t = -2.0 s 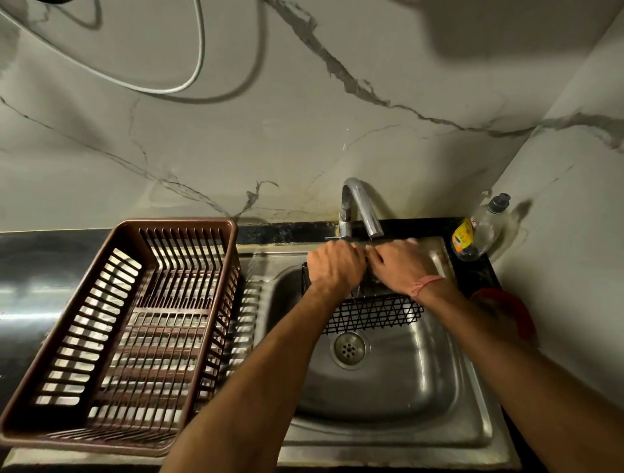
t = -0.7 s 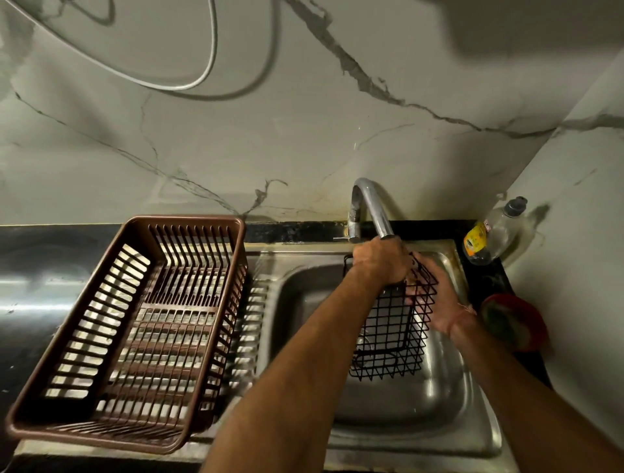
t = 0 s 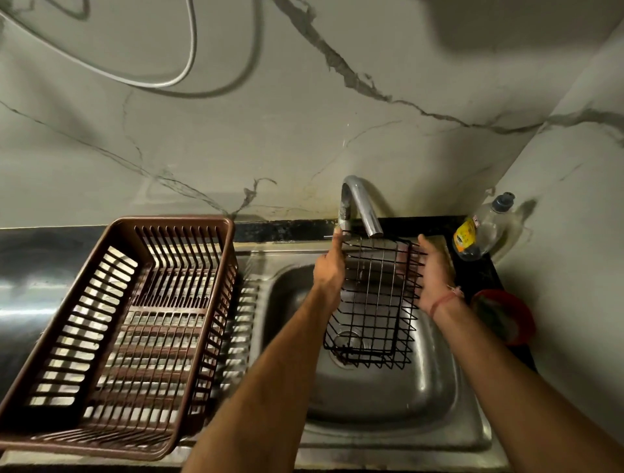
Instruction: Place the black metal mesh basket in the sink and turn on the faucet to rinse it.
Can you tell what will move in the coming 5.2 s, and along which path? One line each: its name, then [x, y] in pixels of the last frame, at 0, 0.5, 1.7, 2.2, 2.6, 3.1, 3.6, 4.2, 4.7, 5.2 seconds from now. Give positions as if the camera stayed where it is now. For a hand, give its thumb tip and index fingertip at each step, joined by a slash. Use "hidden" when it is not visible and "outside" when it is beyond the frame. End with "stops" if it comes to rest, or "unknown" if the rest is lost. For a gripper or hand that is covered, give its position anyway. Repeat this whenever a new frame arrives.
black metal mesh basket: [376, 300] [368, 305] [346, 303] [355, 304] [364, 311] [360, 307] [361, 302] [357, 298] [355, 296] [360, 298]
left hand: [340, 228]/[343, 254] [314, 246]/[335, 274] [305, 237]/[318, 263] [304, 242]/[325, 268] [316, 239]/[341, 273] [311, 239]/[337, 268] [301, 237]/[320, 267] [304, 229]/[329, 261] [308, 229]/[330, 263] [314, 234]/[334, 264]
right hand: [417, 234]/[403, 242] [340, 286]/[349, 251] [353, 294]/[364, 260] [366, 266]/[378, 237] [342, 249]/[351, 216] [333, 271]/[343, 237] [319, 291]/[329, 252] [328, 267]/[337, 228] [329, 264]/[345, 225] [372, 244]/[395, 213]

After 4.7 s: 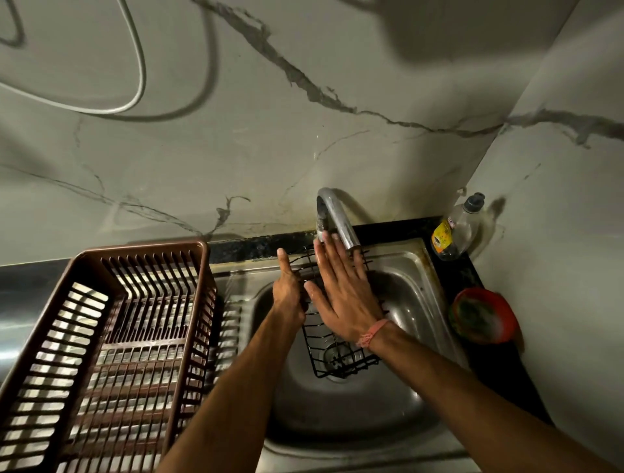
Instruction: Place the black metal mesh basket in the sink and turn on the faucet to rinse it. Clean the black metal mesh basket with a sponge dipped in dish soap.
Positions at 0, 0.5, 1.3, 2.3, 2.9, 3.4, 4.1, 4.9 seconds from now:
black metal mesh basket: [337, 314] [342, 316] [351, 306] [345, 348] [341, 358] stops
left hand: [285, 247]/[312, 277] [292, 250]/[316, 279] [329, 256]/[306, 246] [326, 302]/[308, 297] [320, 324]/[305, 314] [320, 327]/[307, 317] [312, 275]/[294, 252] [321, 277]/[310, 247]
right hand: [309, 281]/[322, 240] [351, 256]/[372, 223] [371, 264]/[370, 264] [361, 305]/[370, 293] [354, 320]/[361, 310] [353, 323]/[361, 310] [354, 245]/[357, 224] [357, 264]/[356, 236]

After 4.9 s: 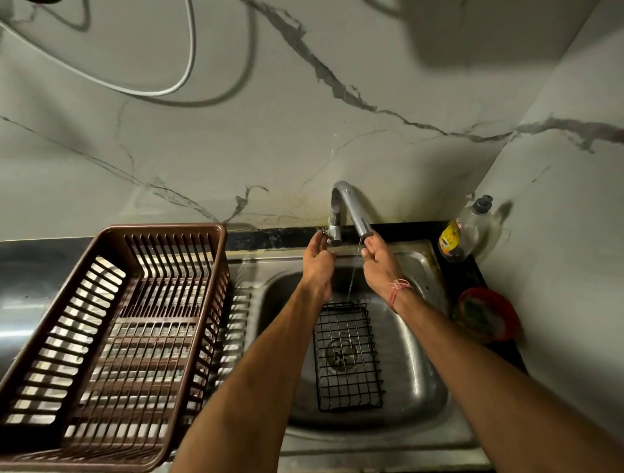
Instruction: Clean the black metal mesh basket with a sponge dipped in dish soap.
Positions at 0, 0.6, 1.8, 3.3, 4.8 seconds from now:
green sponge: [478, 316] [478, 316] [478, 312] [472, 314] [329, 313]
left hand: [332, 267]/[322, 238] [352, 258]/[334, 229] [469, 317]/[478, 293] [463, 319]/[461, 300] [361, 366]/[316, 322]
right hand: [366, 256]/[367, 231] [365, 270]/[367, 227] [472, 325]/[470, 306] [469, 313]/[460, 306] [347, 326]/[325, 300]

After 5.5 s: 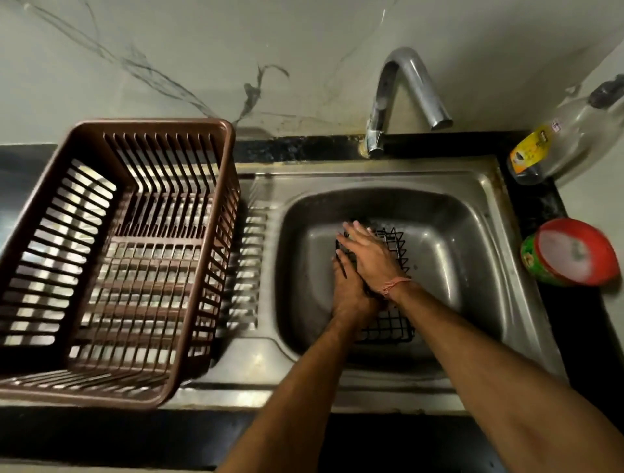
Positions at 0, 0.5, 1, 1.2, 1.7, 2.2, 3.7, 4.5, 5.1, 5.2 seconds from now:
green sponge: [351, 244] [383, 247] [363, 253] [358, 237] [374, 253] [381, 272] hidden [362, 250] [360, 265] [361, 269]
left hand: [394, 299]/[338, 251] [394, 304]/[334, 263] [395, 303]/[335, 261] [393, 305]/[333, 262] [393, 303]/[333, 263] [389, 306]/[340, 265] [392, 293]/[338, 259] [394, 331]/[337, 269] [394, 325]/[336, 267] [385, 314]/[337, 267]
right hand: [356, 251]/[340, 231] [399, 260]/[372, 225] [398, 273]/[354, 248] [383, 253]/[352, 220] [411, 260]/[368, 235] [388, 274]/[372, 267] [381, 247]/[369, 216] [368, 257]/[353, 227] [362, 270]/[356, 241] [358, 288]/[342, 263]

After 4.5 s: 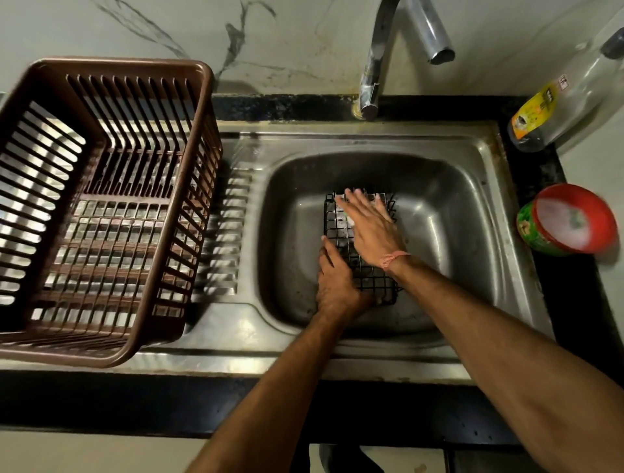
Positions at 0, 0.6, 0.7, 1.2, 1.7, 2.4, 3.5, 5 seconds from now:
green sponge: [351, 218] [348, 233] [350, 237] [356, 258] [364, 281] [352, 277] hidden [348, 275]
left hand: [381, 302]/[325, 237] [381, 295]/[324, 236] [373, 285]/[325, 236] [375, 299]/[321, 246] [370, 293]/[324, 246] [379, 292]/[328, 252] [368, 296]/[313, 251] [359, 304]/[317, 248]
right hand: [358, 226]/[342, 193] [350, 238]/[346, 208] [346, 257]/[329, 230] [388, 225]/[374, 184] [366, 279]/[346, 255] [360, 273]/[339, 251] [357, 211]/[344, 181] [366, 275]/[331, 258]

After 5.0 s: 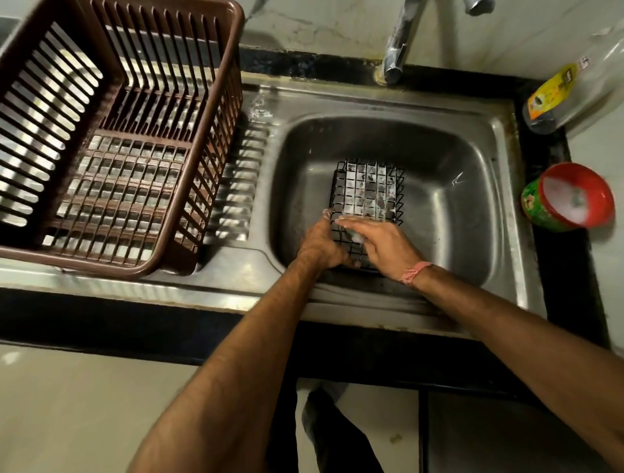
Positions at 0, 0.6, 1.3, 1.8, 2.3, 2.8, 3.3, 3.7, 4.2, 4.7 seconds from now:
green sponge: [355, 236] [380, 202] [359, 218] [353, 211] [374, 172] [377, 220] [388, 247] [386, 256] [364, 244] [362, 248]
left hand: [362, 265]/[325, 211] [359, 267]/[328, 212] [359, 263]/[327, 211] [357, 265]/[328, 213] [357, 267]/[331, 216] [341, 260]/[326, 210] [350, 263]/[328, 213] [352, 264]/[328, 213] [351, 263]/[326, 210] [355, 262]/[326, 210]
right hand: [372, 238]/[340, 218] [380, 210]/[368, 193] [358, 222]/[347, 210] [357, 217]/[345, 203] [380, 182]/[367, 166] [374, 228]/[365, 217] [385, 259]/[381, 244] [383, 270]/[381, 257] [364, 242]/[358, 231] [357, 256]/[349, 249]

